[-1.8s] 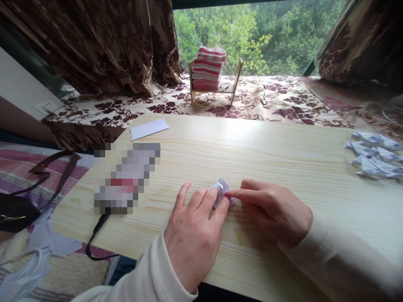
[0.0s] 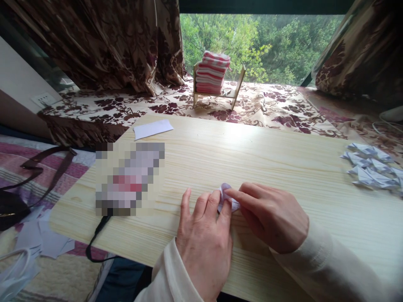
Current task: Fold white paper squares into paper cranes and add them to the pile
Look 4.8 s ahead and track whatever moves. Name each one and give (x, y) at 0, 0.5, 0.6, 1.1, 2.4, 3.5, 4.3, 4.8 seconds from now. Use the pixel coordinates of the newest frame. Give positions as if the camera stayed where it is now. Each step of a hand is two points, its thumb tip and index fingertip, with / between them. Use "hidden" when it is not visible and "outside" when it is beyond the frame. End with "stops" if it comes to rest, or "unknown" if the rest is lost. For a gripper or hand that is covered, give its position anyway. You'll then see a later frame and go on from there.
right hand: (241, 200)/(225, 194) (227, 187)/(233, 194) (226, 186)/(231, 189) (228, 186)/(229, 189) (241, 194)/(224, 195) (244, 197)/(226, 196) (233, 193)/(230, 190) (228, 191)/(228, 188)

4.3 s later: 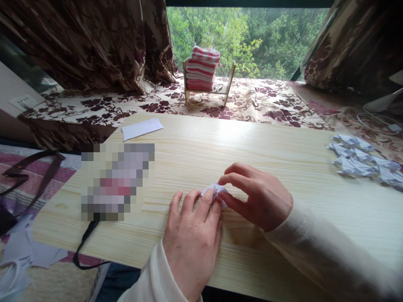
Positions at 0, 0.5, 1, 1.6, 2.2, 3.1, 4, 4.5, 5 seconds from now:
right hand: (222, 190)/(220, 187) (218, 188)/(218, 185) (219, 183)/(218, 186) (233, 195)/(227, 197) (220, 185)/(227, 190) (220, 181)/(219, 186) (219, 188)/(219, 193) (214, 183)/(216, 190) (220, 187)/(219, 182)

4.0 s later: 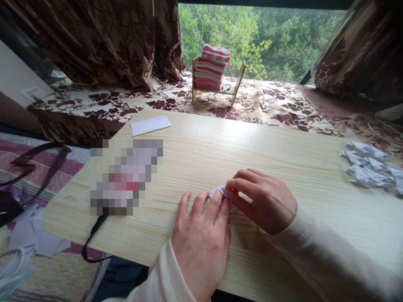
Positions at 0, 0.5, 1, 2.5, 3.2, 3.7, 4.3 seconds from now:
partly folded white paper crane: (223, 195) (225, 197) (227, 194) (227, 197) (227, 200) (229, 203) (227, 199)
left hand: (228, 219)/(231, 196) (227, 218)/(230, 197) (228, 218)/(231, 197) (228, 219)/(230, 198) (219, 203)/(231, 199) (225, 189)/(227, 190) (219, 188)/(223, 190)
right hand: (229, 190)/(228, 194) (225, 184)/(226, 191) (230, 189)/(229, 183) (238, 195)/(225, 198) (244, 194)/(227, 199) (243, 198)/(228, 199) (246, 194)/(228, 197)

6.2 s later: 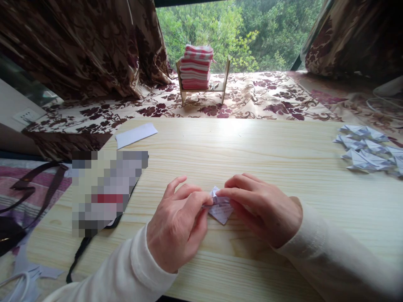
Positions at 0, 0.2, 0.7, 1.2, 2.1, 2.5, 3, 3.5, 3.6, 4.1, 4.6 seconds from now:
partly folded white paper crane: (220, 206) (221, 207) (221, 206) (220, 207) (219, 208) (219, 208) (223, 186) (233, 179) (237, 178) (239, 185) (240, 186)
left hand: (204, 208)/(216, 206) (208, 215)/(218, 216) (212, 214)/(221, 203) (205, 214)/(217, 208) (200, 211)/(215, 202) (201, 214)/(215, 205) (220, 160)/(223, 166) (237, 154)/(239, 168) (240, 159)/(247, 173) (241, 173)/(248, 185) (242, 170)/(254, 185)
right hand: (233, 201)/(215, 199) (233, 201)/(215, 198) (234, 200)/(216, 199) (235, 201)/(212, 199) (233, 202)/(211, 204) (219, 192)/(215, 187) (229, 183)/(232, 186) (249, 174)/(250, 176) (248, 174)/(250, 176) (244, 172)/(245, 174) (249, 174)/(247, 170)

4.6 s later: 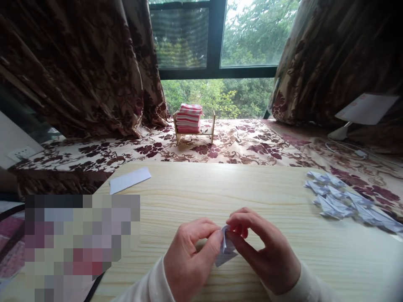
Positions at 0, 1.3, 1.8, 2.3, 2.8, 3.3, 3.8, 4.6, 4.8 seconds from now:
partly folded white paper crane: (225, 247) (230, 245) (232, 237) (232, 242) (234, 238) (234, 238) (228, 250) (223, 243) (214, 247)
left hand: (225, 229)/(238, 245) (231, 243)/(239, 245) (230, 243)/(239, 243) (229, 241)/(238, 245) (224, 235)/(227, 240) (224, 233)/(228, 236) (225, 227)/(227, 237) (223, 228)/(218, 232) (221, 226)/(217, 231)
right hand: (233, 231)/(230, 229) (234, 231)/(226, 229) (235, 230)/(234, 237) (234, 231)/(230, 234) (237, 224)/(234, 229) (238, 225)/(234, 230) (237, 230)/(225, 224) (230, 229)/(224, 229) (227, 234)/(223, 238)

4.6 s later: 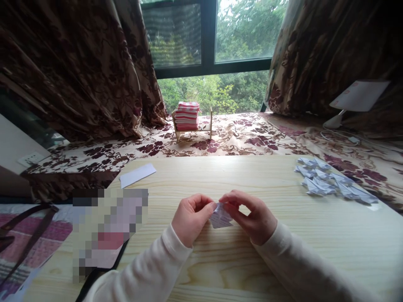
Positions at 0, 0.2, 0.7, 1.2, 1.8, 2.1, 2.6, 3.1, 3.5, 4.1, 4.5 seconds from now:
partly folded white paper crane: (220, 216) (213, 220) (218, 218) (214, 217) (215, 225) (216, 225) (218, 215) (218, 215) (219, 211) (221, 208) (223, 208)
left hand: (220, 205)/(216, 209) (218, 204)/(215, 209) (212, 210)/(214, 212) (210, 209)/(216, 204) (217, 203)/(219, 207) (218, 207)/(219, 214) (218, 209)/(218, 213) (222, 207)/(222, 213) (221, 209)/(224, 212) (220, 211)/(226, 212) (221, 212)/(227, 214)
right hand: (226, 206)/(220, 206) (223, 210)/(220, 214) (223, 214)/(222, 222) (226, 216)/(219, 213) (226, 217)/(224, 220) (226, 216)/(224, 219) (229, 209)/(225, 212) (232, 208)/(226, 209) stops

